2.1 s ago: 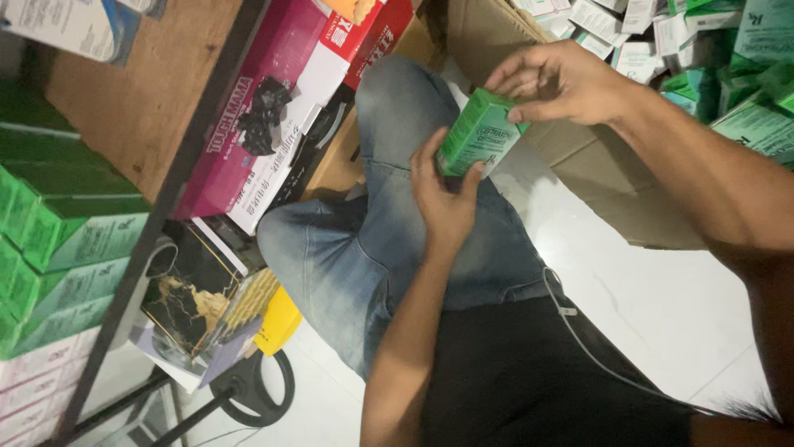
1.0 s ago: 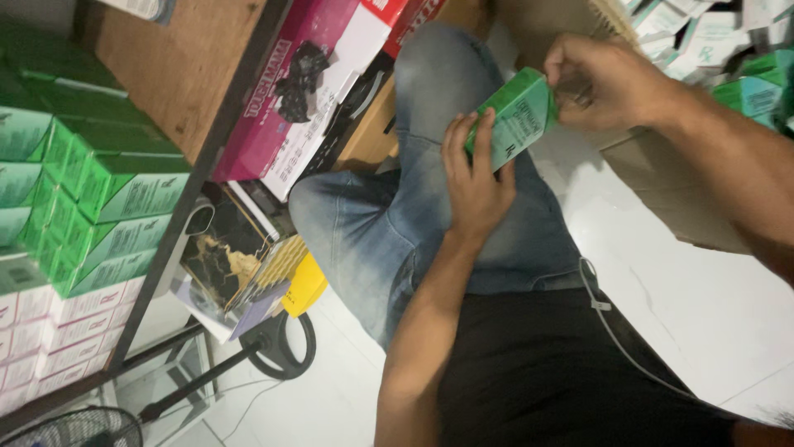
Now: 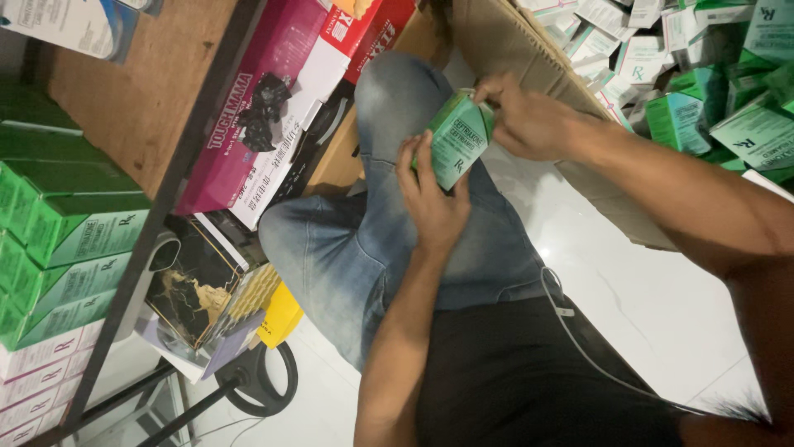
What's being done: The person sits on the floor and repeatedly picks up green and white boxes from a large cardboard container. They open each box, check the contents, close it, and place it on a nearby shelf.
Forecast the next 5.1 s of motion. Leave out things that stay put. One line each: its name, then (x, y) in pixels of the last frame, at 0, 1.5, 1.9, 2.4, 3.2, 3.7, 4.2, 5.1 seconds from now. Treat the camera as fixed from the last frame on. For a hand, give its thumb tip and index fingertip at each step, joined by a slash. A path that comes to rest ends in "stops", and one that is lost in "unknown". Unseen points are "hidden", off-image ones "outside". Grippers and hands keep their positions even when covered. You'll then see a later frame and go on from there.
green ceftriaxone medicine box: (457, 139) (464, 141) (464, 136) (464, 137) (458, 137) (455, 136) (447, 147) outside
left hand: (465, 165)/(426, 132) (467, 167)/(426, 131) (469, 168)/(434, 128) (469, 167)/(428, 127) (470, 164)/(420, 128) (466, 166)/(416, 129) (464, 165)/(406, 137) outside
right hand: (499, 116)/(489, 87) (503, 131)/(483, 111) (503, 133)/(492, 120) (498, 118)/(494, 107) (498, 121)/(469, 93) (492, 115)/(476, 90) (496, 143)/(464, 109) outside

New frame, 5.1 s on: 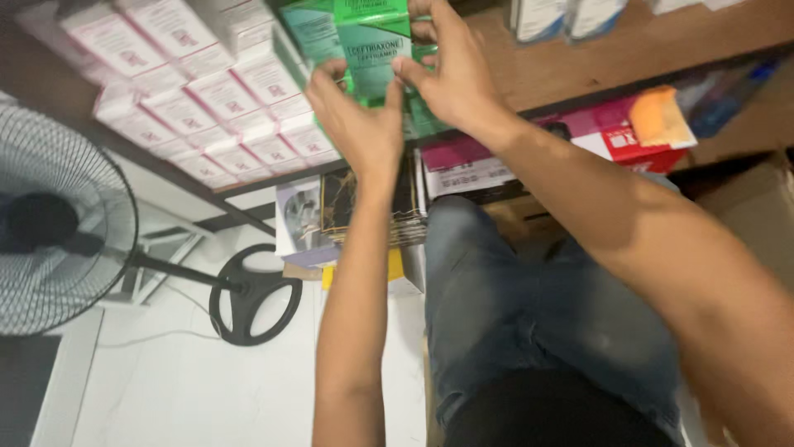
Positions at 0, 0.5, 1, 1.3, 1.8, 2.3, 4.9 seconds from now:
green ceftriaxone medicine box: (376, 52) (329, 52) (326, 48) (321, 51) hidden hidden hidden
left hand: (395, 80)/(343, 65) (351, 97)/(308, 70) (351, 87)/(307, 63) (389, 111)/(359, 67) (665, 272)/(695, 235) outside (512, 215)/(524, 203)
right hand: (397, 59)/(404, 5) (360, 65)/(359, 22) (360, 70)/(352, 41) (406, 109)/(376, 78) (701, 296)/(722, 242) outside (561, 136)/(557, 127)

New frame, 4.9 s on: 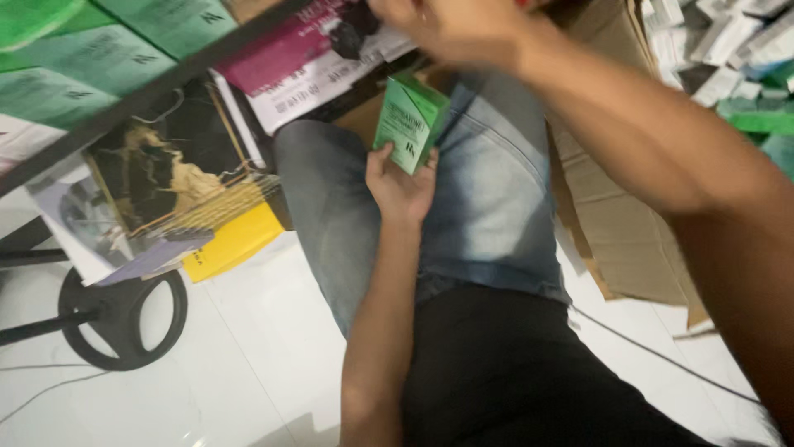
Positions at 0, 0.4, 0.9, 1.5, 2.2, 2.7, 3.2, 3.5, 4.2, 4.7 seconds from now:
green ceftriaxone medicine box: (409, 122) (465, 166) (476, 208) (460, 207) (429, 193) (442, 184) (438, 184) stops
left hand: (387, 147)/(395, 126) (451, 167)/(443, 150) (467, 214)/(451, 195) (440, 201)/(432, 168) (402, 193)/(379, 150) (439, 198)/(402, 155) (429, 197)/(393, 158) (425, 197)/(391, 157) (419, 195)/(386, 158) (420, 195)/(394, 156)
right hand: (409, 29)/(402, 16) (517, 163)/(518, 153) (522, 204)/(532, 188) (520, 208)/(509, 201) (478, 229)/(468, 195) (476, 196)/(476, 186) (496, 177)/(492, 173) (504, 170)/(496, 166) (504, 180)/(488, 170) (487, 211)/(469, 187)

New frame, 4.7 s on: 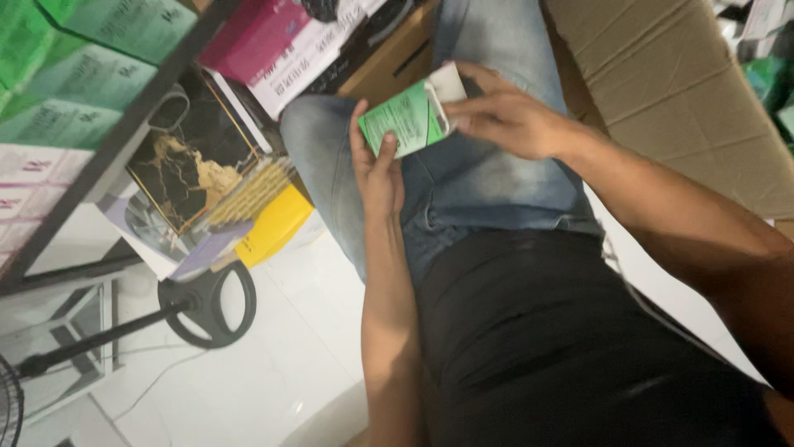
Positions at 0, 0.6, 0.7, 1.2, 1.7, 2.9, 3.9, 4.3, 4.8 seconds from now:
left hand: (395, 136)/(365, 104) (400, 137)/(365, 113) (397, 138)/(365, 113) (397, 135)/(372, 110) (393, 139)/(370, 111) (411, 134)/(374, 114) (422, 140)/(379, 123) stops
right hand: (460, 133)/(437, 113) (444, 114)/(439, 92) (442, 124)/(434, 103) (441, 135)/(427, 94) (440, 141)/(423, 113) (457, 119)/(440, 67) (447, 98)/(443, 84) (449, 92)/(448, 87) (449, 98)/(451, 99)

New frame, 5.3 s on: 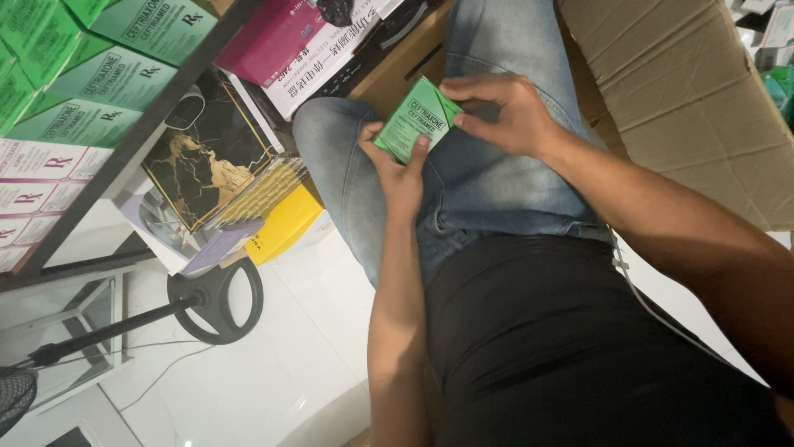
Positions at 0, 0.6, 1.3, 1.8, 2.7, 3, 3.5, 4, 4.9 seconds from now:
green ceftriaxone medicine box: (417, 120) (407, 128) outside outside outside outside outside hidden hidden
left hand: (423, 137)/(381, 123) (424, 146)/(376, 132) (43, 85)/outside (12, 21)/outside (10, 4)/outside outside (240, 53)/outside (623, 107)/(603, 34) (652, 149)/(662, 104)
right hand: (456, 121)/(444, 91) (445, 107)/(429, 87) (35, 43)/outside outside outside outside (262, 58)/(156, 14) (621, 117)/(640, 36) outside

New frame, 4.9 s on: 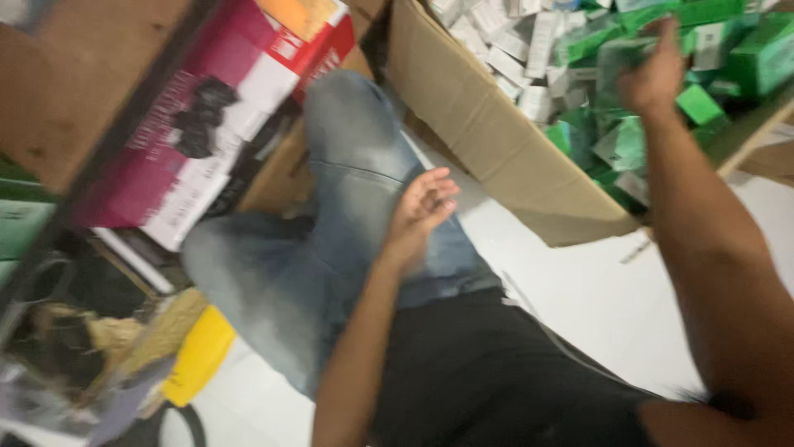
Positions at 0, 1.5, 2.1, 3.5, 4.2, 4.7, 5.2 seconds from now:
green ceftriaxone medicine box: (624, 75) (289, 273) (283, 281) (288, 274) (295, 272) (272, 271) (257, 285)
left hand: (454, 208)/(449, 174) (305, 263)/(281, 250) (278, 264)/(278, 253) (290, 261)/(284, 250) (298, 261)/(293, 252) (275, 259)/(273, 249) (254, 266)/(254, 258)
right hand: (632, 71)/(651, 30) (343, 225)/(338, 219) (339, 242)/(333, 234) (344, 241)/(341, 228) (345, 243)/(340, 221) (321, 246)/(300, 213) (317, 241)/(295, 221)

